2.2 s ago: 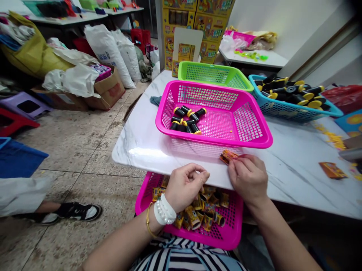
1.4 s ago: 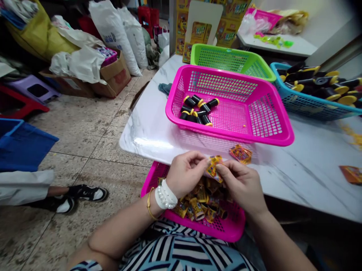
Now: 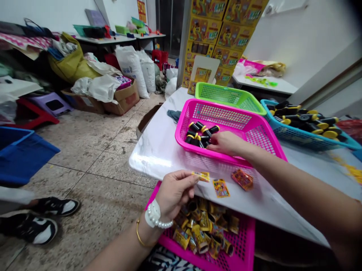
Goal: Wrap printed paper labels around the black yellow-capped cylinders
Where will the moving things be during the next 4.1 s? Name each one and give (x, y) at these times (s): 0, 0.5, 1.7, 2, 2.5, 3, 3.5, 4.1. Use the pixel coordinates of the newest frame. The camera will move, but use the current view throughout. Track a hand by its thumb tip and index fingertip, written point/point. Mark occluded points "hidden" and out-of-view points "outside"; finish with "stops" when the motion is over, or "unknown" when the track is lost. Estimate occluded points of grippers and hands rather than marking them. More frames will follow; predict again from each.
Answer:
black yellow-capped cylinder: (208, 142) (225, 178) (213, 189) (213, 196) (214, 199) (215, 212) (214, 219) (196, 205)
yellow printed label sleeve: (201, 176) (202, 172) (208, 187) (209, 193) (212, 198) (214, 211) (213, 217) (196, 205)
left hand: (202, 176)/(199, 180) (201, 170)/(196, 173) (224, 199)/(218, 195) (217, 198)/(212, 192) (220, 195)/(218, 192) (216, 199)/(210, 212) (214, 210)/(217, 219) (204, 212)/(196, 204)
right hand: (207, 147)/(213, 148) (228, 185)/(223, 169) (218, 202)/(216, 181) (219, 209)/(222, 192) (223, 208)/(224, 193) (218, 225)/(215, 205) (221, 224)/(221, 220) (226, 194)/(224, 186)

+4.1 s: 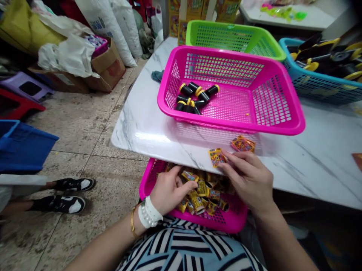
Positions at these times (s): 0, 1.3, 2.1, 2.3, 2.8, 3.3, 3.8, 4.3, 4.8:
black yellow-capped cylinder: hidden hidden (195, 105) (198, 99) (219, 156) (214, 156) (219, 166) (221, 161) (219, 164)
yellow printed label sleeve: (217, 157) (216, 164) (183, 153) (173, 151) (194, 151) (198, 152) (194, 162) (201, 158) (204, 158)
left hand: (198, 183)/(190, 176) (211, 167)/(211, 166) (184, 144)/(184, 157) (176, 147)/(176, 151) (198, 148)/(196, 154) (201, 144)/(203, 151) (195, 157)/(195, 161) (202, 150)/(200, 158) (198, 153)/(200, 155)
right hand: (221, 164)/(219, 156) (225, 168)/(224, 165) (190, 117)/(193, 109) (196, 105)/(194, 99) (218, 165)/(211, 144) (214, 161)/(200, 141) (219, 170)/(219, 159) (220, 165)/(215, 149) (219, 167)/(221, 157)

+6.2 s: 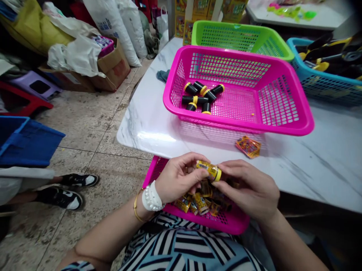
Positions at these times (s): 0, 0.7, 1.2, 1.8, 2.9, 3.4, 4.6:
black yellow-capped cylinder: (209, 170) (215, 173) (208, 182) (208, 196) (209, 199) (202, 190) hidden
yellow printed label sleeve: (207, 169) (213, 172) (206, 181) (206, 195) (208, 199) (202, 190) hidden
left hand: (210, 173)/(210, 166) (219, 168)/(213, 170) (211, 188)/(211, 175) (209, 187)/(207, 198) (211, 184)/(204, 196) (206, 184)/(202, 197) (216, 171)/(213, 178)
right hand: (216, 182)/(218, 172) (217, 184)/(226, 161) (213, 193)/(216, 178) (216, 202)/(213, 192) (214, 204)/(211, 195) (208, 199)/(204, 199) (220, 168)/(218, 167)

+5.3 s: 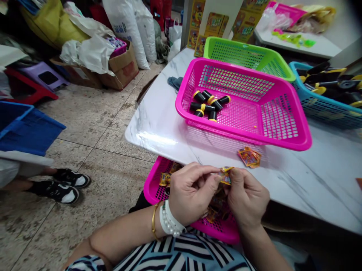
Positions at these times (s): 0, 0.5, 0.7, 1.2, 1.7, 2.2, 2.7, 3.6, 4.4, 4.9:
black yellow-capped cylinder: (213, 115) (213, 115) (213, 115) (213, 115) (211, 114) (234, 155) (232, 162) (213, 174) (216, 177) (214, 180)
yellow printed label sleeve: (226, 176) (221, 173) (223, 173) (210, 172) (202, 147) (210, 152) (214, 158) (201, 170) (212, 175) (211, 179)
left hand: (218, 176)/(221, 174) (218, 174)/(217, 170) (215, 174)/(211, 167) (212, 168)/(213, 171) (201, 145)/(199, 153) (208, 150)/(210, 153) (214, 152)/(211, 158) (216, 178)/(213, 167) (221, 180)/(221, 166) (222, 188)/(223, 176)
right hand: (231, 171)/(225, 182) (224, 172)/(220, 182) (226, 171)/(223, 183) (226, 166)/(225, 181) (204, 100)/(213, 109) (235, 167)/(224, 138) (230, 165)/(217, 147) (220, 184)/(217, 164) (222, 190)/(226, 173) (225, 190)/(226, 179)

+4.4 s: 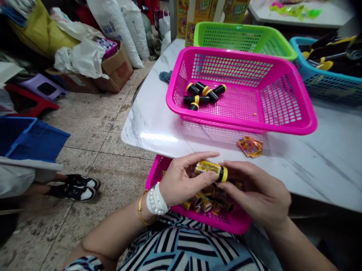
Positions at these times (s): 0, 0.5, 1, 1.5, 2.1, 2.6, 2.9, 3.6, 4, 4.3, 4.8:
black yellow-capped cylinder: (214, 171) (212, 174) (213, 171) (238, 163) (267, 167) (263, 153) (261, 154) (259, 150) (267, 156) (263, 155) (257, 154)
yellow printed label sleeve: (209, 169) (208, 173) (210, 171) (232, 162) (263, 167) (261, 155) (261, 155) (258, 151) (263, 157) (258, 155) (255, 155)
left hand: (218, 174)/(218, 159) (219, 182)/(221, 169) (212, 169)/(212, 166) (234, 154)/(226, 161) (274, 173)/(267, 170) (272, 164)/(262, 155) (275, 161)/(255, 160) (266, 155)/(260, 157) (274, 158)/(268, 160) (272, 162)/(265, 159) (265, 167)/(265, 162)
right hand: (221, 183)/(223, 166) (224, 183)/(222, 172) (221, 182)/(222, 175) (241, 172)/(249, 163) (264, 177)/(269, 174) (263, 167)/(271, 161) (264, 164)/(268, 159) (245, 194)/(247, 183) (241, 201)/(238, 189) (263, 180)/(283, 163) (261, 168)/(267, 163)

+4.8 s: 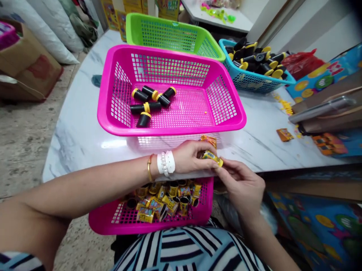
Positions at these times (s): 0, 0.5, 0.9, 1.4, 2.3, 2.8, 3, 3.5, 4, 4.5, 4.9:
black yellow-capped cylinder: (213, 160) (214, 167) (215, 167) (211, 171) (189, 188) hidden hidden hidden hidden hidden hidden
yellow printed label sleeve: (212, 159) (213, 166) (215, 166) (210, 171) (189, 188) hidden hidden hidden hidden hidden hidden
yellow printed label sleeve: hidden hidden hidden hidden (207, 146) (209, 146) (215, 150) (233, 147) (223, 143) (225, 141) (225, 141)
left hand: (220, 169)/(220, 163) (231, 156)/(214, 165) (230, 155)/(212, 169) (232, 160)/(210, 175) (208, 141)/(200, 150) (214, 143)/(203, 149) (221, 151)/(213, 155) (222, 143)/(213, 149) (224, 147)/(213, 139) (223, 144)/(215, 141) (227, 147)/(219, 144)
right hand: (218, 169)/(222, 163) (220, 169)/(221, 167) (219, 171)/(222, 163) (212, 177)/(213, 173) (201, 193)/(196, 189) (216, 153)/(213, 151) (220, 162)/(225, 152) (242, 142)/(230, 154) (226, 141)/(221, 149) (229, 142)/(225, 151) (228, 144)/(225, 154)

